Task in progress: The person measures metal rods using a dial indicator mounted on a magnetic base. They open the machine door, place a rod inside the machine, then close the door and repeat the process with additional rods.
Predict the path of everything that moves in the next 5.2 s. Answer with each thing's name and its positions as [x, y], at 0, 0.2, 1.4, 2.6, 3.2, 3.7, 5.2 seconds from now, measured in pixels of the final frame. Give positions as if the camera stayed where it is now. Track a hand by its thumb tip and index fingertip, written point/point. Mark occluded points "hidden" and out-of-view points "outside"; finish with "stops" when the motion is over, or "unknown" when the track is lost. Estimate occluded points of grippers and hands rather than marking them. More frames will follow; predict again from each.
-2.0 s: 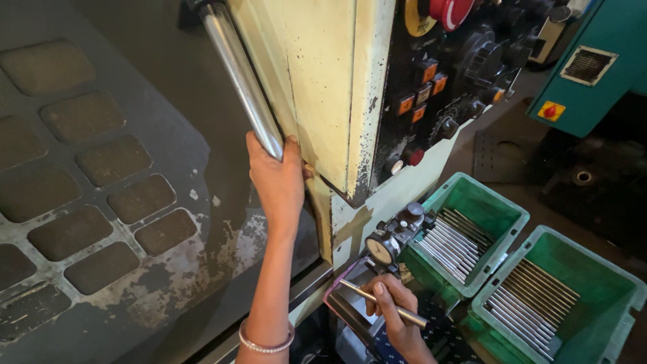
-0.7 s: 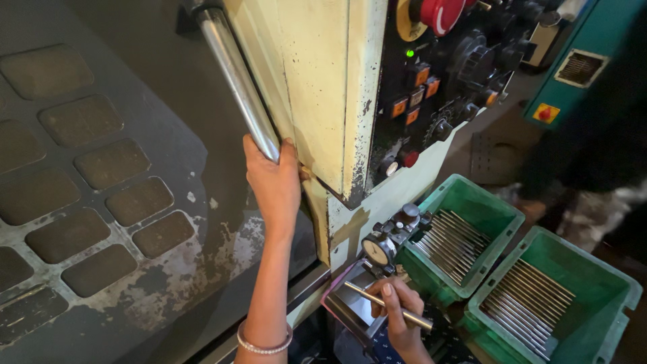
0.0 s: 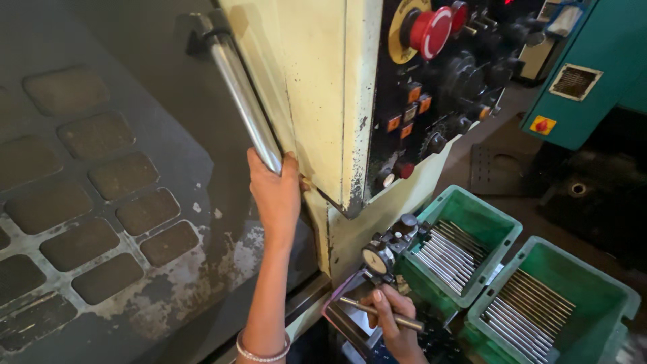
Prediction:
grey sliding machine door with steel handle: [147, 184] [148, 183] [92, 198] [61, 214] [77, 200] [83, 197] [78, 196]
steel rod: [381, 313] [381, 313] [374, 314] [376, 315] [371, 325] [356, 328] [348, 310]
left hand: [290, 153]/[276, 152] [291, 152]/[277, 153] [258, 166]/[246, 168] [249, 168]/[238, 168] [265, 164]/[255, 163] [270, 160]/[259, 158] [263, 159]/[250, 159]
right hand: [378, 291]/[367, 306] [377, 292]/[366, 307] [371, 293]/[360, 305] [376, 294]/[362, 303] [372, 304]/[356, 310] [362, 303]/[344, 315] [354, 287]/[337, 299]

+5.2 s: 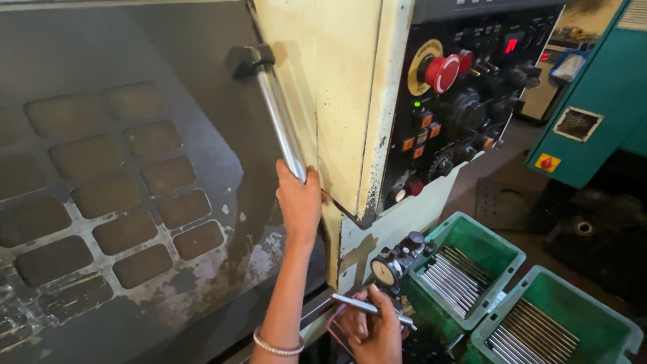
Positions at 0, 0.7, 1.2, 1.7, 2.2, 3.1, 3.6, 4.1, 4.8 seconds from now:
grey sliding machine door with steel handle: [162, 184] [161, 184] [146, 187] [147, 186] [101, 202] [75, 208] [66, 209] [11, 241] outside
steel rod: [372, 309] [378, 313] [387, 301] [388, 296] [385, 295] [383, 297] [373, 291] [382, 296] [351, 282]
left hand: [310, 166]/[298, 166] [314, 166]/[302, 166] [318, 165]/[307, 166] [320, 164]/[308, 165] [267, 183]/[257, 184] [249, 185]/[242, 187] [251, 193]/[243, 189] [186, 224]/[174, 209] [11, 299]/outside
right hand: [378, 288]/[363, 299] [383, 292]/[370, 302] [403, 285]/[392, 297] [398, 278]/[386, 289] [393, 277]/[381, 288] [388, 277]/[376, 287] [372, 272]/[358, 280] [380, 275]/[366, 283] [354, 264]/[337, 275]

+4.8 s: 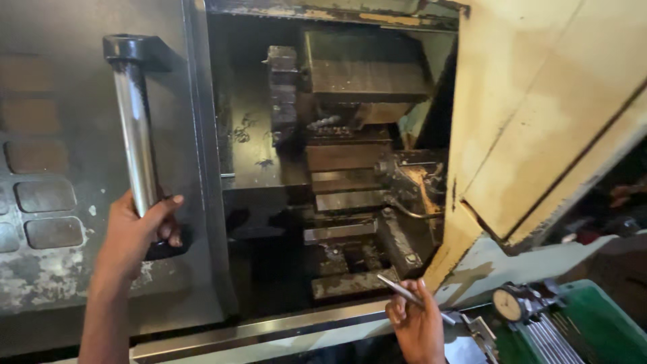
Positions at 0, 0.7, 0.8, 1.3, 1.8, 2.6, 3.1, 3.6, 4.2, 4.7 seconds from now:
grey sliding machine door with steel handle: [96, 177] [39, 168] [37, 164] [55, 159] [51, 152] [63, 152] [50, 150] [34, 136] [50, 136] [77, 149]
steel rod: [414, 299] [266, 217] [254, 215] [255, 199] [243, 185] [226, 185] [221, 182] [212, 181] [206, 178] [206, 178]
steel rod: [226, 176] [226, 176] [226, 176] [247, 176] [230, 212] [251, 188] [245, 186] [233, 198] [248, 245] [348, 260]
left hand: [176, 200]/[167, 200] [114, 117]/[72, 116] [117, 124]/[73, 121] [101, 139]/[54, 138] [96, 140]/[47, 142] [84, 140]/[27, 136] [78, 139]/[25, 138] [81, 136]/[37, 141] [87, 135]/[43, 127] [84, 194]/[85, 186]
right hand: [423, 284]/[403, 287] [272, 193]/[264, 200] [257, 193]/[257, 205] [296, 172]/[282, 175] [254, 175]/[243, 188] [252, 196]/[255, 197] [248, 192]/[252, 192] [239, 183]/[240, 187] [258, 219]/[258, 224] [339, 243]/[337, 242]

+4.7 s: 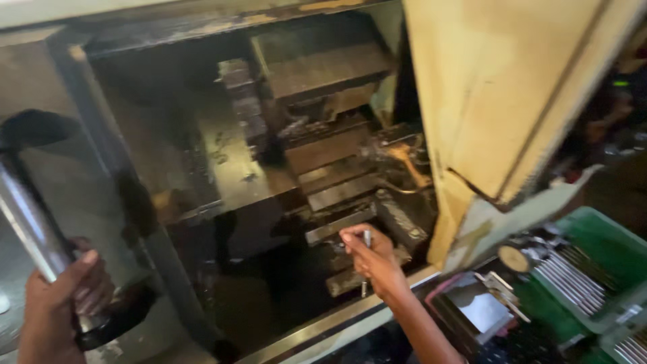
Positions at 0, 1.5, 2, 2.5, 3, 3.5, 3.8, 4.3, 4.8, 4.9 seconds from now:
grey sliding machine door with steel handle: [71, 217] [279, 184] [296, 192] [294, 196] stops
steel rod: [366, 261] [473, 279] [479, 309] [475, 320] [480, 303] [481, 300] [481, 300] [477, 321] [480, 306] [481, 305]
left hand: [92, 259]/[89, 250] [414, 134]/[401, 135] [426, 132]/[412, 134] [427, 133]/[413, 131] [429, 132]/[409, 124] [429, 133]/[412, 128] [428, 133]/[412, 127] [429, 133]/[415, 132] stops
right hand: [348, 236]/[346, 235] [472, 292]/[465, 277] [469, 312]/[468, 303] [464, 329]/[466, 320] [474, 319]/[475, 305] [474, 311]/[477, 301] [475, 310]/[477, 301] [464, 329]/[465, 322] [471, 319]/[473, 309] [471, 316]/[474, 305]

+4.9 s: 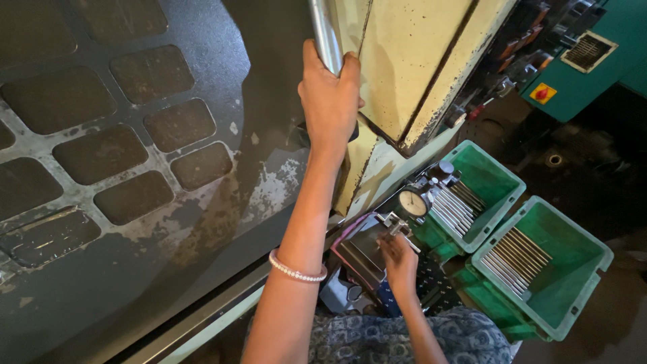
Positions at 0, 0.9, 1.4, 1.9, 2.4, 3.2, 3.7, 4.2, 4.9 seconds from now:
steel rod: [391, 236] [423, 239] [427, 230] [409, 235] [416, 236] [383, 249] [383, 250] [368, 252] [359, 259]
flat metal snap gauge: hidden hidden hidden [391, 231] [390, 226] [352, 248] [356, 257] [350, 260] [343, 270]
left hand: [350, 54]/[335, 53] [351, 54]/[332, 53] [359, 217]/[340, 198] [385, 227]/[382, 212] [390, 225]/[389, 210] [345, 248]/[343, 239] [339, 257]/[338, 246] [338, 256]/[348, 269] [335, 250]/[343, 261]
right hand: [383, 246]/[385, 236] [407, 239]/[407, 236] [423, 225]/[416, 220] [405, 226]/[401, 222] [418, 227]/[412, 222] [377, 244]/[372, 247] [376, 247]/[372, 247] [367, 251]/[356, 257] [365, 261]/[358, 262]

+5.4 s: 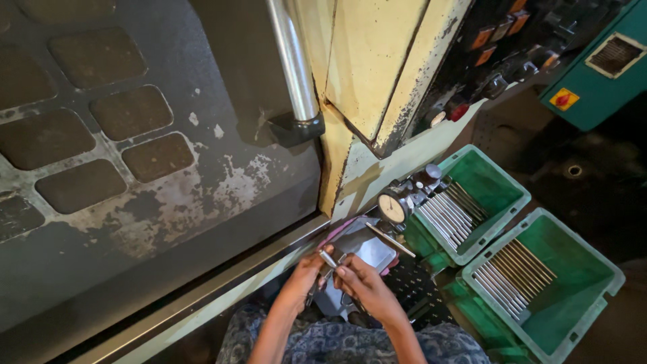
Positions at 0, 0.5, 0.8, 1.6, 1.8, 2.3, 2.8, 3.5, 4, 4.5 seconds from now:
steel rod: [338, 269] [355, 266] [328, 273] [360, 255] [351, 255] [340, 261] [339, 260] [339, 263] [350, 251] [323, 269]
flat metal snap gauge: [321, 275] [326, 265] [319, 252] [337, 269] [333, 269] [321, 274] [320, 276] [322, 278] [327, 278] [322, 263]
left hand: [326, 249]/[333, 263] [315, 247]/[323, 261] [308, 244]/[319, 249] [323, 253]/[329, 265] [326, 251]/[332, 265] [320, 252]/[326, 262] [324, 252]/[330, 262] [328, 252]/[335, 263] [327, 256]/[335, 270] [307, 250]/[321, 251]
right hand: [342, 267]/[337, 273] [333, 267]/[337, 272] [317, 279]/[324, 273] [351, 257]/[350, 262] [363, 256]/[355, 254] [348, 268]/[346, 256] [347, 266]/[342, 267] [339, 271]/[333, 264] [343, 260]/[344, 267] [323, 274]/[328, 268]

